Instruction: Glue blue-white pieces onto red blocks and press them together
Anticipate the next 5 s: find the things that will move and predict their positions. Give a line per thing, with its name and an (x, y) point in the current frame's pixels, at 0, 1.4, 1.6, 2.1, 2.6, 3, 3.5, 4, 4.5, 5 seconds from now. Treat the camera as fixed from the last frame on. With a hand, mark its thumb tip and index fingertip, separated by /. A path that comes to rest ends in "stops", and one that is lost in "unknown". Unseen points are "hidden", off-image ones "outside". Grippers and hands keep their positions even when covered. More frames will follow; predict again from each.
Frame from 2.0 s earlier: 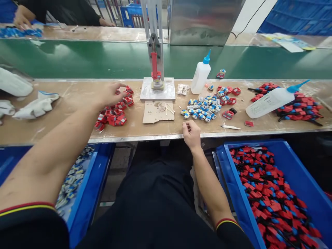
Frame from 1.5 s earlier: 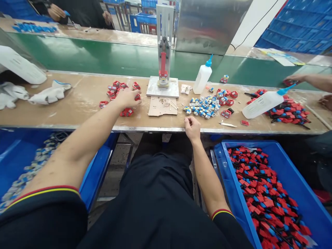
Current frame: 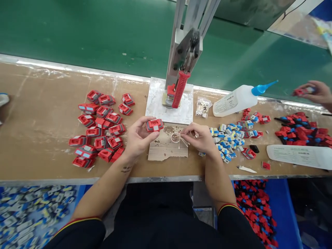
red block with window stickers: (155, 125) (166, 138) (164, 136) (162, 133) (165, 135) (166, 135) (164, 136) (161, 132) (164, 134) (164, 135)
left hand: (160, 133)/(154, 120) (169, 143)/(170, 133) (168, 141)/(169, 132) (164, 137)/(166, 130) (168, 139)/(170, 133) (167, 139)/(170, 134) (164, 139)/(170, 133) (164, 135)/(165, 130) (165, 137)/(168, 132) (165, 138)/(170, 133)
right hand: (180, 134)/(182, 136) (182, 133)/(187, 136) (187, 134)/(192, 137) (179, 135)/(180, 138) (182, 134)/(188, 137) (177, 136)/(184, 138) (185, 134)/(190, 137) (178, 136)/(180, 139) (186, 133)/(192, 137) (179, 135)/(184, 138)

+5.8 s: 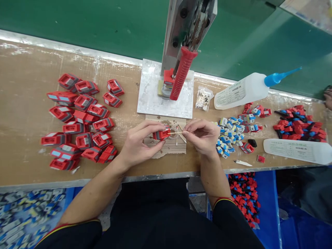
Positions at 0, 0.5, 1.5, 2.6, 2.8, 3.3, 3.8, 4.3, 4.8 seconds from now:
cotton swab: (176, 133) (178, 133) (176, 132) (172, 135) (171, 136) (172, 138) (175, 135) (173, 135) (171, 140)
right hand: (181, 132)/(186, 135) (181, 132)/(187, 135) (181, 132)/(186, 135) (177, 135)/(182, 141) (174, 139)/(179, 144) (174, 139)/(181, 145) (179, 135)/(185, 141) (175, 137)/(182, 144) (173, 143)/(177, 150)

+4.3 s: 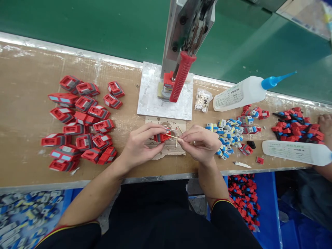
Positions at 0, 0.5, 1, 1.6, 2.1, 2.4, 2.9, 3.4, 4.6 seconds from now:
red block with window stickers: (162, 137) (162, 136) (154, 131) (154, 125) (154, 128) (154, 129) (153, 133) (152, 132) (146, 152)
blue-white piece: hidden hidden hidden (219, 131) (227, 131) (211, 139) (210, 147) (177, 150) (149, 167)
left hand: (163, 139)/(168, 133) (163, 139)/(168, 134) (159, 141)/(154, 128) (157, 134)/(151, 114) (159, 138)/(155, 118) (159, 137)/(155, 118) (159, 142)/(158, 124) (160, 142)/(158, 123) (155, 174)/(158, 147)
right hand: (175, 138)/(181, 145) (172, 145)/(177, 151) (175, 138)/(177, 142) (216, 132)/(212, 127) (222, 135)/(223, 126) (204, 146)/(217, 132) (207, 153)/(215, 133) (182, 153)/(183, 144) (158, 159)/(159, 135)

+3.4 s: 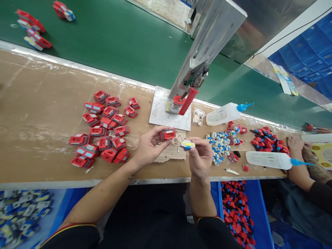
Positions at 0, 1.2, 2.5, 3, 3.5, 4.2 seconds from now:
red block with window stickers: (168, 134) (170, 146) (146, 132) (143, 135) stops
blue-white piece: (188, 145) (171, 153) (144, 137) (144, 139) (144, 139) hidden
assembled red and blue-white block: (177, 102) (177, 102) (177, 102) (177, 98) (169, 91) (183, 156)
red press lever: (188, 101) (188, 101) (188, 101) (188, 100) (204, 76) outside
left hand: (172, 142)/(170, 129) (173, 161)/(176, 141) (141, 141)/(143, 133) (180, 109)/(181, 97) (174, 99)/(171, 88) (180, 178)/(186, 146)
right hand: (190, 148)/(190, 143) (174, 152)/(174, 135) (199, 136)/(198, 130) (177, 122)/(175, 110) unknown

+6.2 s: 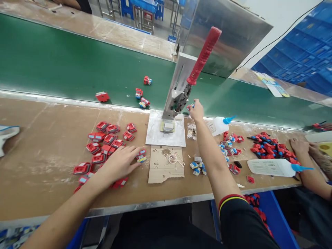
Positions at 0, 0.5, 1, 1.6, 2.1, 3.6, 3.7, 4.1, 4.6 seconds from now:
red block with window stickers: (141, 153) (138, 141) (153, 117) (169, 119) (170, 120) (168, 121) stops
blue-white piece: (142, 159) (142, 147) (155, 123) (169, 126) (171, 127) hidden hidden hidden hidden
assembled red and blue-white block: (191, 107) (225, 117) stops
red press lever: (204, 56) (204, 56) (204, 56) (203, 60) (187, 126) (176, 122) stops
red block with window stickers: (131, 128) (131, 128) (131, 128) (131, 128) (131, 128) (131, 128) (133, 128) (130, 123) (157, 145)
left hand: (138, 161)/(143, 151) (143, 150)/(143, 137) (159, 124)/(155, 112) (170, 126)/(168, 115) (170, 126)/(170, 115) unknown
right hand: (192, 108)/(192, 101) (213, 98)/(214, 87) (193, 82)/(199, 63) (187, 74)/(190, 63) (184, 120)/(182, 111) (185, 154)/(186, 154) (181, 160)/(181, 156) (177, 159)/(175, 162) (173, 160)/(173, 163)

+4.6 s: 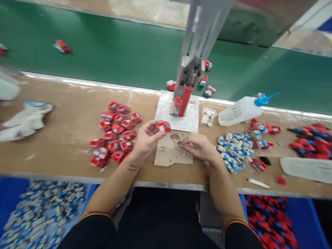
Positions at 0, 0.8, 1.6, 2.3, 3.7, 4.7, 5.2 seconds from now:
cotton swab: (178, 143) (192, 140) (180, 140) (191, 139) (179, 142) (183, 141) (183, 140)
red block with window stickers: (163, 127) (168, 134) (174, 143) (171, 140) stops
left hand: (169, 133)/(163, 123) (174, 141)/(171, 131) (179, 150)/(179, 140) (176, 146)/(176, 136) (177, 144)/(178, 138) stops
right hand: (182, 146)/(182, 149) (195, 138)/(201, 142) (185, 140)/(189, 142) (193, 139)/(197, 142) (182, 142)/(188, 145) (185, 141)/(190, 144) (185, 140)/(189, 143)

